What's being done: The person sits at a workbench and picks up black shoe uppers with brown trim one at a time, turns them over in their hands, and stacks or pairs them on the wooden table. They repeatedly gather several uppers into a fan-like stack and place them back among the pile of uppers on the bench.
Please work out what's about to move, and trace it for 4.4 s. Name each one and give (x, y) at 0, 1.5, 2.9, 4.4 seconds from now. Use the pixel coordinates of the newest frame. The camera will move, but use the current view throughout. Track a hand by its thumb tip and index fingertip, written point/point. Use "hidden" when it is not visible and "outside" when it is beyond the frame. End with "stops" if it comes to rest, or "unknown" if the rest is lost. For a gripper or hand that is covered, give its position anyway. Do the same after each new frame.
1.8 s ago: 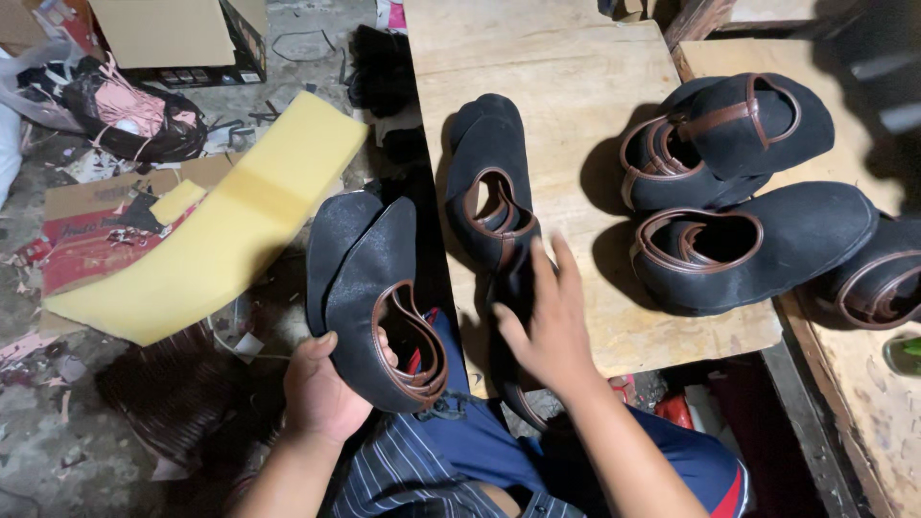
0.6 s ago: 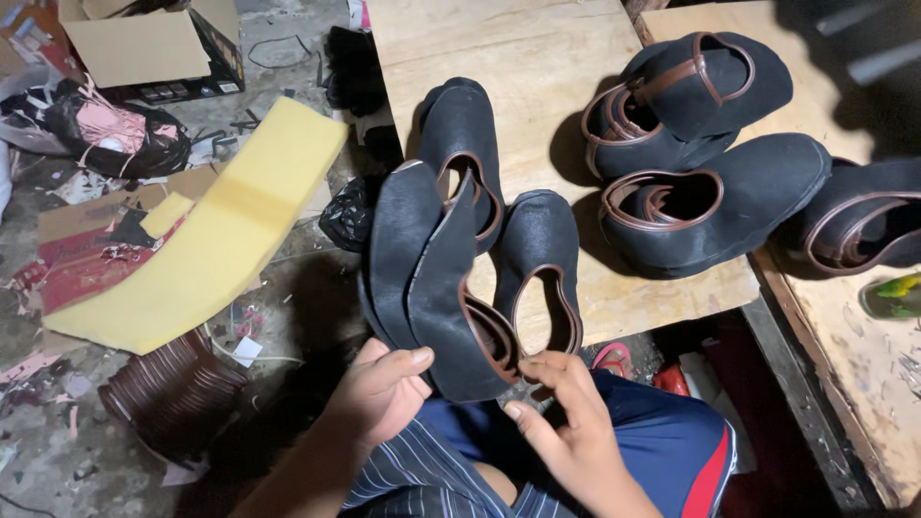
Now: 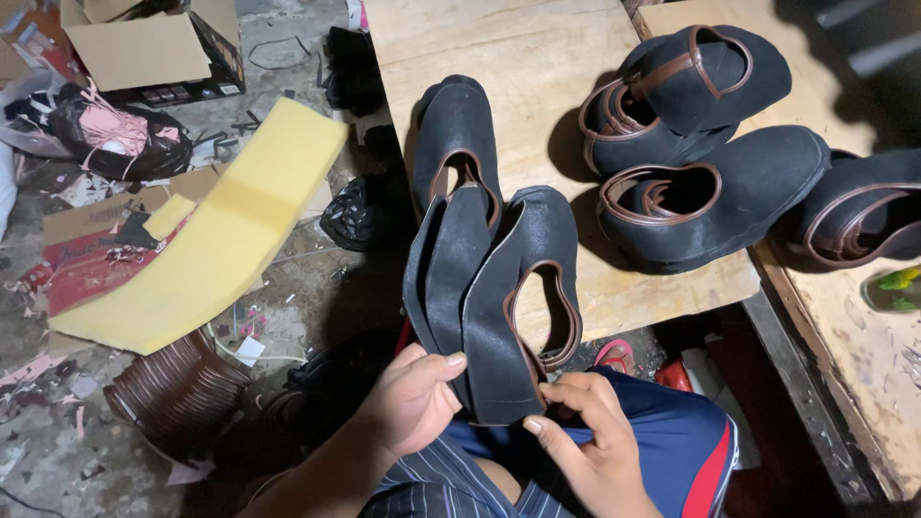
bunch of black shoe uppers with brown trim: (475, 309) (474, 310) (613, 325) (458, 314)
small stack of black shoe uppers: (456, 147) (456, 147) (460, 161) (420, 332)
left hand: (457, 359)/(496, 335) (465, 345)/(505, 331) (447, 186)/(426, 196) (469, 383)/(485, 335)
right hand: (531, 426)/(545, 393) (531, 423)/(545, 397) (593, 422)/(614, 417) (501, 359)/(515, 331)

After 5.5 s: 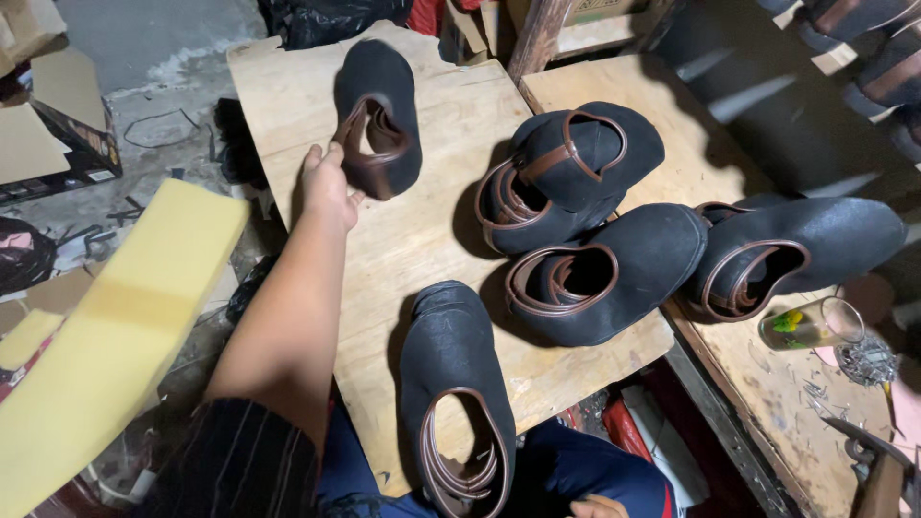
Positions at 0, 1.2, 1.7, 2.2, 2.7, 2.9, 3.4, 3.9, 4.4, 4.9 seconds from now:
small stack of black shoe uppers: (377, 118) (342, 209) (342, 209) (342, 209) (342, 209) hidden hidden hidden hidden hidden
stack of black shoe uppers with brown trim: (456, 391) (468, 478) (477, 476) (462, 475) (401, 239) (356, 142) (368, 111) (392, 89) (381, 113) (381, 113)
left hand: (338, 125)/(325, 125) outside/(451, 468) outside/(473, 485) outside/(452, 481) (375, 320)/(342, 281) (342, 188)/(322, 177) (422, 205)/(374, 133) (408, 172)/(402, 143) (527, 185)/(566, 136) (531, 233)/(547, 204)
right hand: (562, 478)/(577, 456) outside outside outside outside/(489, 475) (580, 479)/(599, 443) (601, 468)/(621, 448) (607, 473)/(622, 463) (619, 482)/(630, 473) (624, 489)/(636, 479)

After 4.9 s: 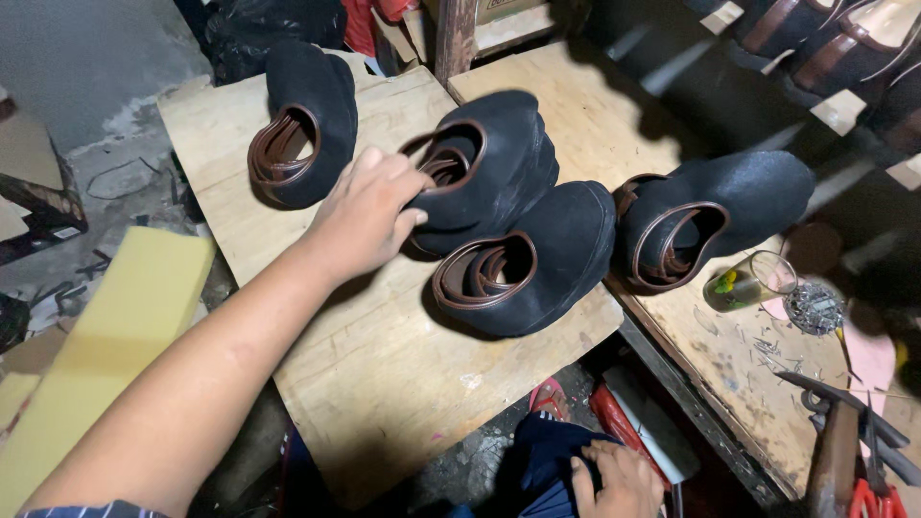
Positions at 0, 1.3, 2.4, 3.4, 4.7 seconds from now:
thick stack of black shoe uppers: (482, 170) (452, 144) (382, 386) (308, 408) (294, 426)
left hand: (418, 220)/(427, 189) (436, 243)/(424, 226) (286, 499)/(277, 471) outside/(270, 482) outside/(260, 484)
right hand: (575, 463)/(587, 451) (569, 462)/(580, 453) (397, 475)/(439, 404) outside outside

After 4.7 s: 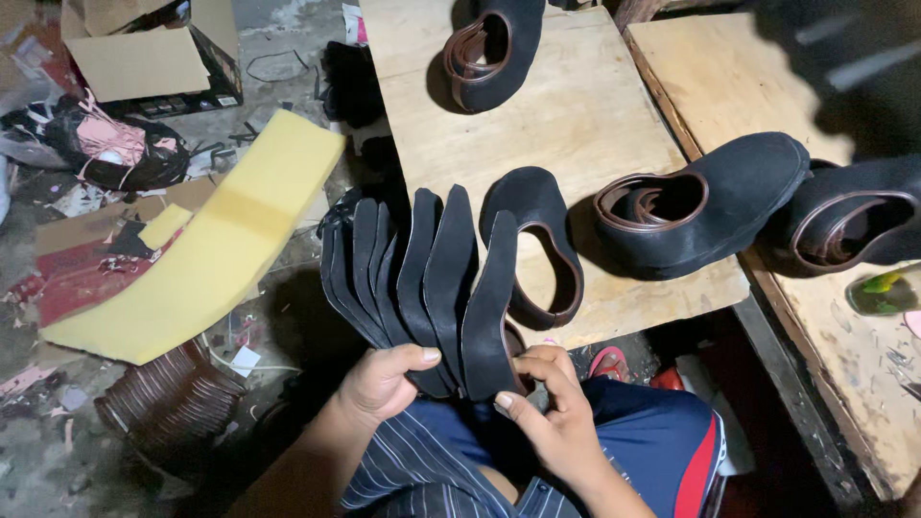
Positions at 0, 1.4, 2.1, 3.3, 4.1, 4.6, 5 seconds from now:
thick stack of black shoe uppers: (429, 295) (366, 330) (389, 291) (360, 288) (427, 296) (345, 293) (385, 308)
small stack of black shoe uppers: hidden (419, 193) (435, 179) (461, 204) stops
left hand: (429, 353)/(445, 306) (372, 326)/(396, 306) (374, 335)/(400, 311) (369, 322)/(401, 276) (431, 350)/(446, 310) (353, 304)/(375, 276) (362, 324)/(408, 306)
right hand: (504, 402)/(513, 369) (454, 286)/(457, 242) (456, 278)/(469, 230) (540, 371)/(553, 360) (535, 362)/(540, 341) (510, 324)/(499, 299) (494, 313)/(499, 272)

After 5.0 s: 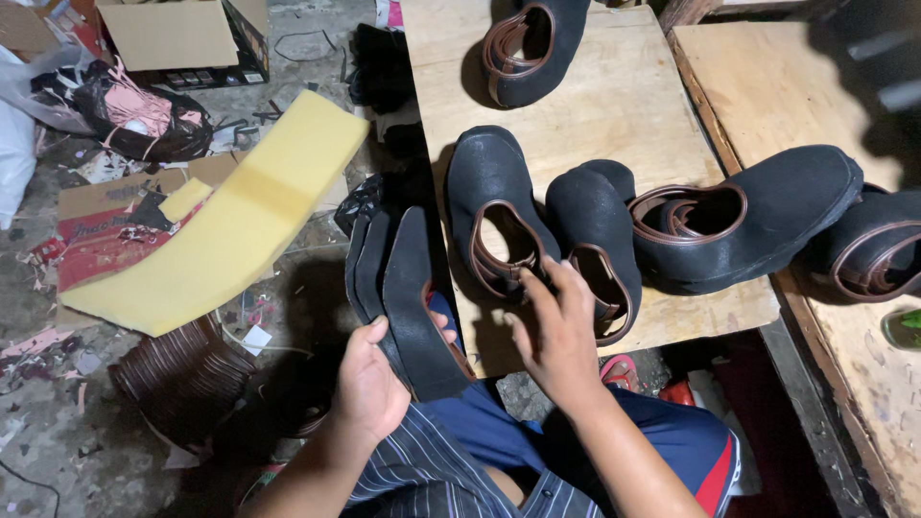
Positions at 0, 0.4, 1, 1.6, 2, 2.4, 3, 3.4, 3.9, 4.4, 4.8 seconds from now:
thick stack of black shoe uppers: (403, 305) (415, 309) (440, 315) (490, 324) (506, 327) (510, 332) (444, 311) (417, 305) (418, 301) (419, 298) (256, 243)
black shoe upper with brown trim: hidden hidden hidden hidden hidden hidden (573, 351) (653, 316) (691, 393) (646, 377) (454, 384)
left hand: (378, 319)/(426, 304) (393, 327)/(442, 319) (423, 362)/(471, 325) (442, 348)/(497, 337) (459, 360)/(513, 352) (491, 401)/(522, 377) (444, 360)/(475, 320) (402, 340)/(447, 308) (407, 344)/(446, 309) (410, 337)/(442, 302) (318, 313)/(326, 256)
right hand: (515, 319)/(525, 277) (514, 331)/(528, 293) (487, 396)/(500, 360) (513, 431)/(537, 414) (524, 439)/(549, 432) (535, 445)/(548, 433) (575, 433)/(585, 413) (624, 392)/(643, 378) (666, 470)/(681, 450) (624, 471)/(637, 450) (481, 455)/(470, 424)

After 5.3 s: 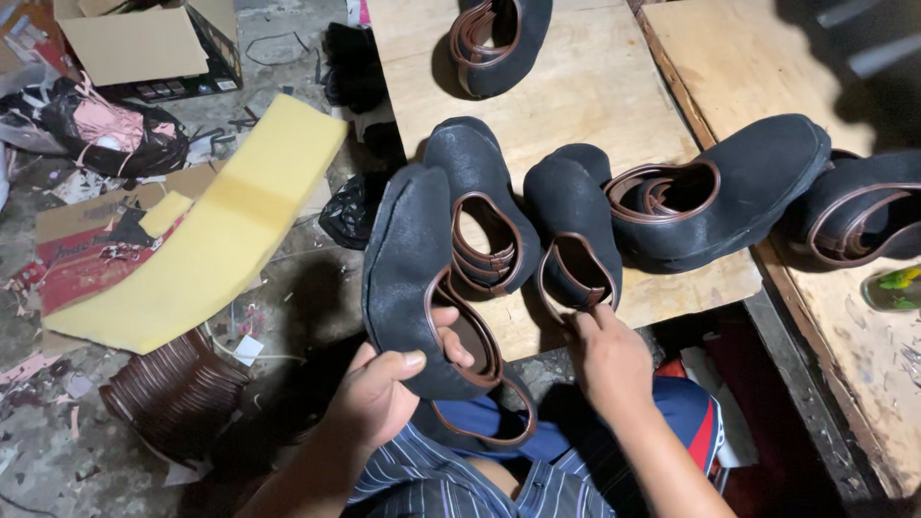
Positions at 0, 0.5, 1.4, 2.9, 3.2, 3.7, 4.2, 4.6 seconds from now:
thick stack of black shoe uppers: (420, 288) (431, 290) (514, 333) (540, 325) (542, 318) (540, 324) (552, 341) (610, 287)
left hand: (411, 360)/(447, 317) (432, 363)/(460, 327) (510, 403)/(538, 348) (489, 355)/(540, 342) (488, 339)/(541, 344) (515, 370)/(539, 335) (514, 349)/(548, 344) (467, 237)/(430, 231)
right hand: (568, 340)/(575, 318) (586, 327)/(593, 288) (594, 433)/(598, 414) (584, 457)/(583, 433) (583, 456)/(582, 432) (576, 462)/(579, 432) (549, 466)/(558, 412) (599, 411)/(613, 372)

